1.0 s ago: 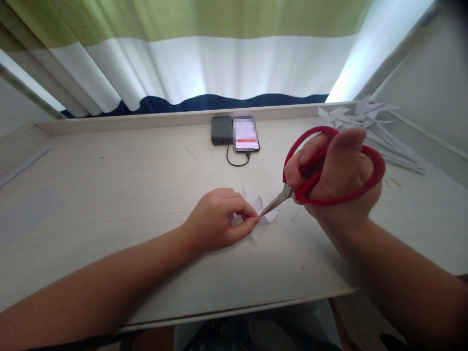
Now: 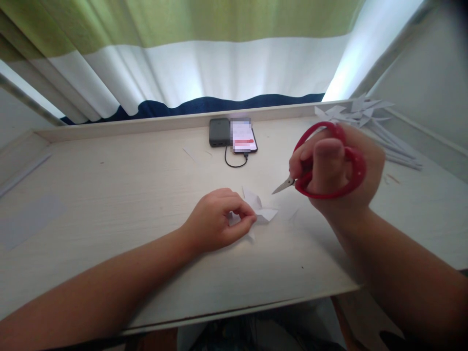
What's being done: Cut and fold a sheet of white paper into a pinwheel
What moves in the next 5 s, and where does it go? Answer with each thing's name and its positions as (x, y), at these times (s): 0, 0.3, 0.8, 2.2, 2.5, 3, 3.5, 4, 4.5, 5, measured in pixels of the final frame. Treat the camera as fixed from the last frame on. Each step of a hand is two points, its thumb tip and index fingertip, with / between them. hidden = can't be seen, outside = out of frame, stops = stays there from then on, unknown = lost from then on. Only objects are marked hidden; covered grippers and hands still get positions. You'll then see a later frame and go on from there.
red-handled scissors: (313, 170) (289, 164) (285, 174) (284, 168) stops
white paper pinwheel: (254, 213) (255, 212) (253, 215) (249, 203) (245, 202) stops
left hand: (252, 219)/(251, 221) (251, 218)/(253, 218) (242, 222)/(248, 213) (236, 206)/(238, 202) (235, 201)/(240, 198) (243, 204)/(245, 193) (244, 205)/(245, 202) (244, 204)/(242, 204) stops
right hand: (313, 141)/(302, 169) (280, 171)/(287, 168) (279, 178)/(277, 176) (254, 212)/(254, 200) (252, 207)/(253, 203) (252, 203)/(256, 199) (251, 202)/(254, 199) (252, 202)/(248, 202) stops

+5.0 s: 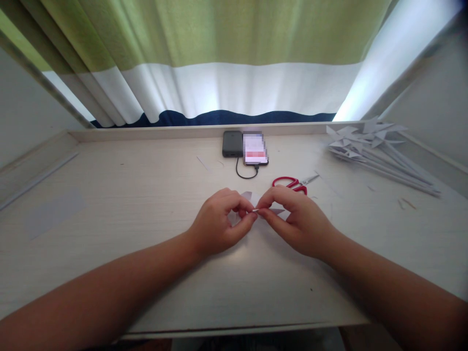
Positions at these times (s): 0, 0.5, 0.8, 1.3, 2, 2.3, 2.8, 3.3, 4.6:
red-handled scissors: (296, 183) (296, 183) (296, 183) (296, 183) (296, 183) (296, 183) (290, 190) (368, 171) (321, 192)
white paper pinwheel: (255, 211) (255, 212) (255, 212) (255, 214) (253, 213) (251, 216) (256, 206) (259, 209) (266, 222)
left hand: (253, 216)/(252, 217) (254, 216)/(251, 218) (253, 216)/(252, 220) (252, 219)/(251, 222) (250, 216)/(254, 217) (250, 217)/(253, 218) (249, 210)/(250, 212) (253, 212)/(253, 215) (263, 227)/(263, 230)
right hand: (263, 211)/(262, 214) (264, 215)/(263, 218) (265, 217)/(264, 218) (264, 219)/(264, 223) (265, 217)/(264, 220) (262, 220)/(263, 223) (291, 193)/(281, 192) (396, 141)/(361, 155) (349, 151)/(311, 179)

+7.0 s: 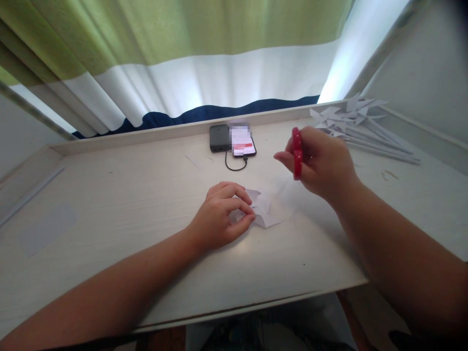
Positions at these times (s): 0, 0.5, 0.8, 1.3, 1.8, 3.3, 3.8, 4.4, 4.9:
red-handled scissors: (298, 154) (282, 177) (279, 172) (284, 167) stops
white paper pinwheel: (257, 209) (253, 206) (252, 201) (253, 202) (251, 204) (253, 210) (260, 214) (249, 197) (247, 200)
left hand: (251, 216)/(252, 219) (245, 211)/(246, 212) (242, 206)/(244, 207) (239, 208)/(241, 204) (241, 210)/(244, 201) (238, 214)/(248, 209) (251, 221)/(258, 216) (241, 210)/(248, 200) (240, 207)/(242, 196)
right hand: (277, 157)/(292, 160) (286, 179)/(277, 179) (277, 180)/(267, 180) (266, 201)/(263, 202) (269, 204)/(266, 209) (270, 198)/(267, 208) (260, 195)/(256, 202) (257, 200)/(252, 194) (252, 202)/(247, 202)

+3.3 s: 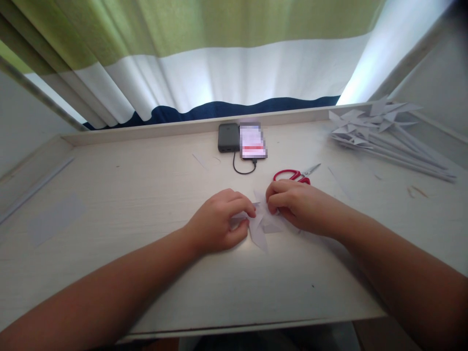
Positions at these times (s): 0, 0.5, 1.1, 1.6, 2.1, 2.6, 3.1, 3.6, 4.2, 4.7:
white paper pinwheel: (260, 218) (267, 223) (258, 206) (255, 209) (253, 207) stops
left hand: (244, 222)/(255, 218) (257, 231)/(264, 226) (247, 219)/(256, 209) (247, 216)/(250, 205) (250, 212)/(252, 204) (249, 208)/(250, 197) (250, 209)/(250, 201) (249, 210)/(254, 199) (248, 209)/(251, 206) (248, 212)/(255, 204)
right hand: (279, 207)/(274, 217) (269, 203)/(263, 210) (266, 211)/(262, 203) (260, 212)/(255, 211) (258, 213)/(258, 212) (260, 211)/(253, 206) (258, 211)/(255, 209) (257, 207)/(258, 208) (255, 211)/(259, 213) (261, 208)/(263, 213)

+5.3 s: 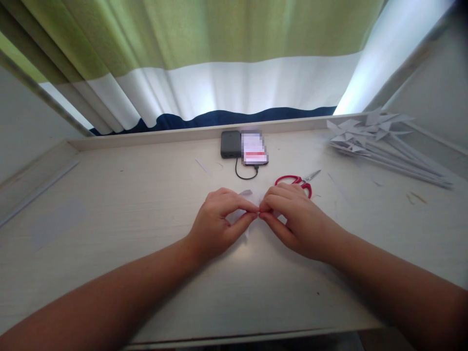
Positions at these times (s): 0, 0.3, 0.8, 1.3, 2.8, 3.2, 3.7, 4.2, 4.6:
red-handled scissors: (299, 180) (299, 180) (299, 180) (299, 180) (384, 177) (352, 192) (344, 192) (337, 193) (337, 193)
white paper pinwheel: (254, 212) (255, 212) (255, 215) (257, 215) (253, 213) (258, 223) (262, 226) stops
left hand: (255, 216)/(258, 213) (258, 217)/(256, 207) (258, 219)/(256, 207) (255, 219)/(253, 222) (252, 216)/(253, 214) (261, 224)/(261, 220) (266, 230)/(267, 224) (266, 230)/(269, 226) (266, 231)/(268, 228)
right hand: (264, 214)/(267, 220) (264, 217)/(263, 216) (266, 215)/(266, 219) (266, 220)/(268, 224) outside/(366, 172) (447, 159)/(335, 174) (430, 146)/(323, 175) (392, 145)/(324, 178) (389, 145)/(323, 179)

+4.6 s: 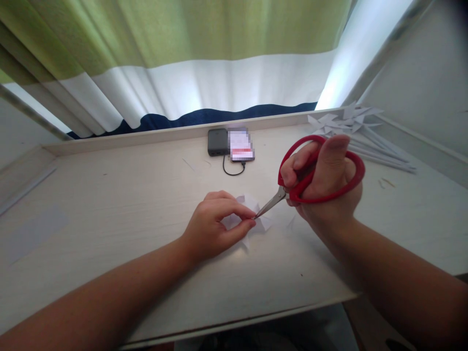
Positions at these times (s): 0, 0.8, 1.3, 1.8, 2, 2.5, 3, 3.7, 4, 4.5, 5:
red-handled scissors: (306, 179) (308, 180) (319, 172) (287, 181) (285, 187) (286, 180) stops
left hand: (252, 222)/(254, 219) (253, 223)/(256, 221) (252, 223)/(254, 219) (248, 220)/(251, 211) (241, 218)/(244, 216) (244, 222)/(248, 218) (243, 222)/(248, 214) (242, 221)/(248, 215) (244, 222)/(246, 211) (246, 222)/(247, 209) (245, 221)/(247, 207)
right hand: (342, 132)/(297, 168) (358, 130)/(296, 169) (378, 123)/(310, 166) (287, 188)/(284, 186) (284, 186)/(273, 184) (261, 213)/(257, 212) (263, 218)/(259, 221) (262, 219)/(256, 221) (258, 219)/(253, 221) (252, 218)/(253, 215) (250, 216)/(252, 212)

